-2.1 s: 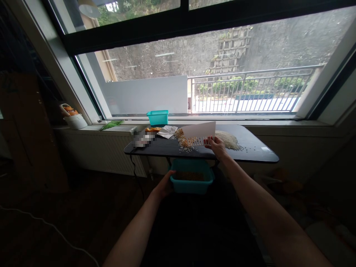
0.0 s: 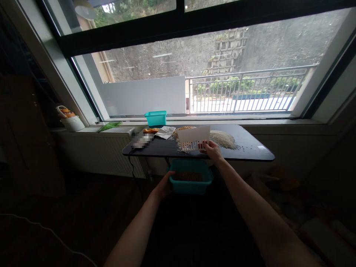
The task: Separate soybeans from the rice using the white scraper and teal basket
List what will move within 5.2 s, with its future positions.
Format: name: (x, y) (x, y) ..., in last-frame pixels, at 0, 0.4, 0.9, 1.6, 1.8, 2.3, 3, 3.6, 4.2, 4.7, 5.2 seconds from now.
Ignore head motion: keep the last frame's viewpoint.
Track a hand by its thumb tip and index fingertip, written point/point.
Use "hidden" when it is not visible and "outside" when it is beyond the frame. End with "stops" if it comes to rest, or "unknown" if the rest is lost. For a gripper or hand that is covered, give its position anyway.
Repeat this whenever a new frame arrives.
white slotted scraper: (194, 138) (202, 137) (201, 137) (198, 135) (197, 136) (199, 137) (199, 138) (197, 137) (171, 137) (192, 132) (193, 134)
teal plastic basket: (191, 177) (191, 177) (191, 177) (191, 177) (191, 177) (185, 174) (186, 175) (185, 174) (169, 173) (176, 173) (185, 175)
left hand: (174, 171)/(180, 173) (174, 172)/(180, 173) (174, 172)/(180, 173) (175, 172)/(180, 172) (174, 172)/(180, 173) (170, 169)/(175, 170) (170, 170)/(176, 171) (169, 170)/(174, 171) (154, 167)/(159, 168) (160, 166)/(166, 167) (169, 169)/(175, 170)
right hand: (201, 141)/(201, 143) (206, 139)/(207, 142) (207, 138)/(208, 141) (204, 137)/(205, 140) (203, 138)/(204, 140) (206, 139)/(207, 141) (206, 140)/(206, 142) (206, 140)/(206, 142) (179, 139)/(180, 142) (198, 134)/(199, 137) (200, 136)/(201, 139)

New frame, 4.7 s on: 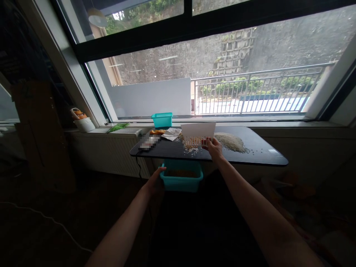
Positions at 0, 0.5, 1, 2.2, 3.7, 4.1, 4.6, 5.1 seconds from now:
white slotted scraper: (199, 134) (199, 137) (197, 137) (198, 137) (195, 142) (207, 135) (201, 136) (204, 138)
teal plastic basket: (181, 176) (190, 178) stops
left hand: (166, 168)/(172, 170) (175, 171)/(181, 173) stops
right hand: (204, 137)/(205, 140) (206, 139)/(207, 142) (204, 140)/(205, 142) (206, 140)/(206, 142) (204, 144)/(204, 146) (214, 136)/(214, 139) (208, 139)/(209, 142) (211, 140)/(212, 143)

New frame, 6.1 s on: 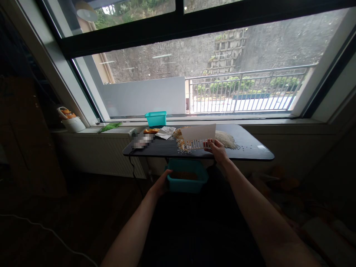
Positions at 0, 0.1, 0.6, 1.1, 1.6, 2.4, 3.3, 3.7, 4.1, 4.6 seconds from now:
white slotted scraper: (200, 136) (198, 137) (195, 137) (189, 139) (183, 140) (200, 137) (196, 138) (199, 139) (196, 139) (199, 137)
right hand: (207, 139)/(207, 142) (207, 140)/(207, 142) (204, 140)/(204, 141) (199, 141)/(199, 142) (193, 142)/(192, 142) (207, 138)/(208, 141) (206, 141)/(205, 142) (208, 140)/(208, 142) (207, 142)/(206, 143) (206, 139)/(206, 141)

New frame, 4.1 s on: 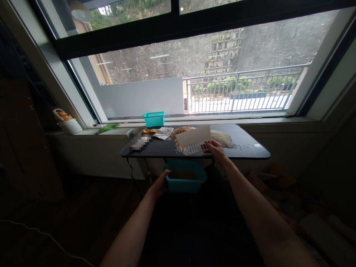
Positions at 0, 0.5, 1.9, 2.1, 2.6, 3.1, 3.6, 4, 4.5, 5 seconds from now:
right hand: (204, 141)/(204, 143) (204, 138)/(204, 141) (202, 140)/(201, 141) (200, 140)/(200, 141) (201, 141)/(200, 141) (199, 139)/(199, 140) (197, 140)/(196, 141) (196, 140)/(196, 141) (200, 138)/(200, 140) (202, 142)/(199, 145)

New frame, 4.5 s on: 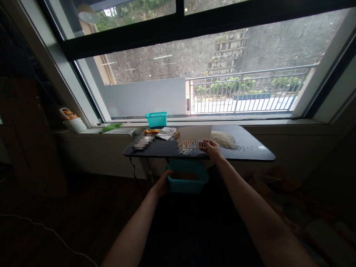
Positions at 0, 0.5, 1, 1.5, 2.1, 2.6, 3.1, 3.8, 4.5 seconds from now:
white slotted scraper: (195, 137) (197, 138) (192, 144) (208, 143) (215, 139) (198, 147) (220, 137) (196, 137) (194, 138)
pile of soybeans mixed with rice: (186, 142) (183, 141) (185, 135) (186, 137) (186, 137) (186, 137) (186, 137) (185, 140) (185, 140)
right hand: (202, 139)/(203, 141) (204, 143)/(202, 146) (198, 153)/(200, 160) (211, 149)/(212, 155) (220, 146)/(221, 152) (203, 157)/(206, 164) (224, 143)/(225, 147) (203, 141)/(203, 143) (202, 141)/(203, 144)

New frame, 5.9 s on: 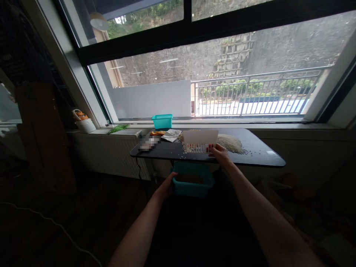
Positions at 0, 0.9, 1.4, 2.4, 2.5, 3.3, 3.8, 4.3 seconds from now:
white slotted scraper: (201, 141) (199, 141) (197, 141) (196, 140) (197, 140) (189, 143) stops
right hand: (209, 147)/(208, 147) (205, 144)/(206, 146) (205, 145)/(206, 146) (205, 146)/(205, 146) (205, 146)/(206, 146) (199, 146)/(199, 147) stops

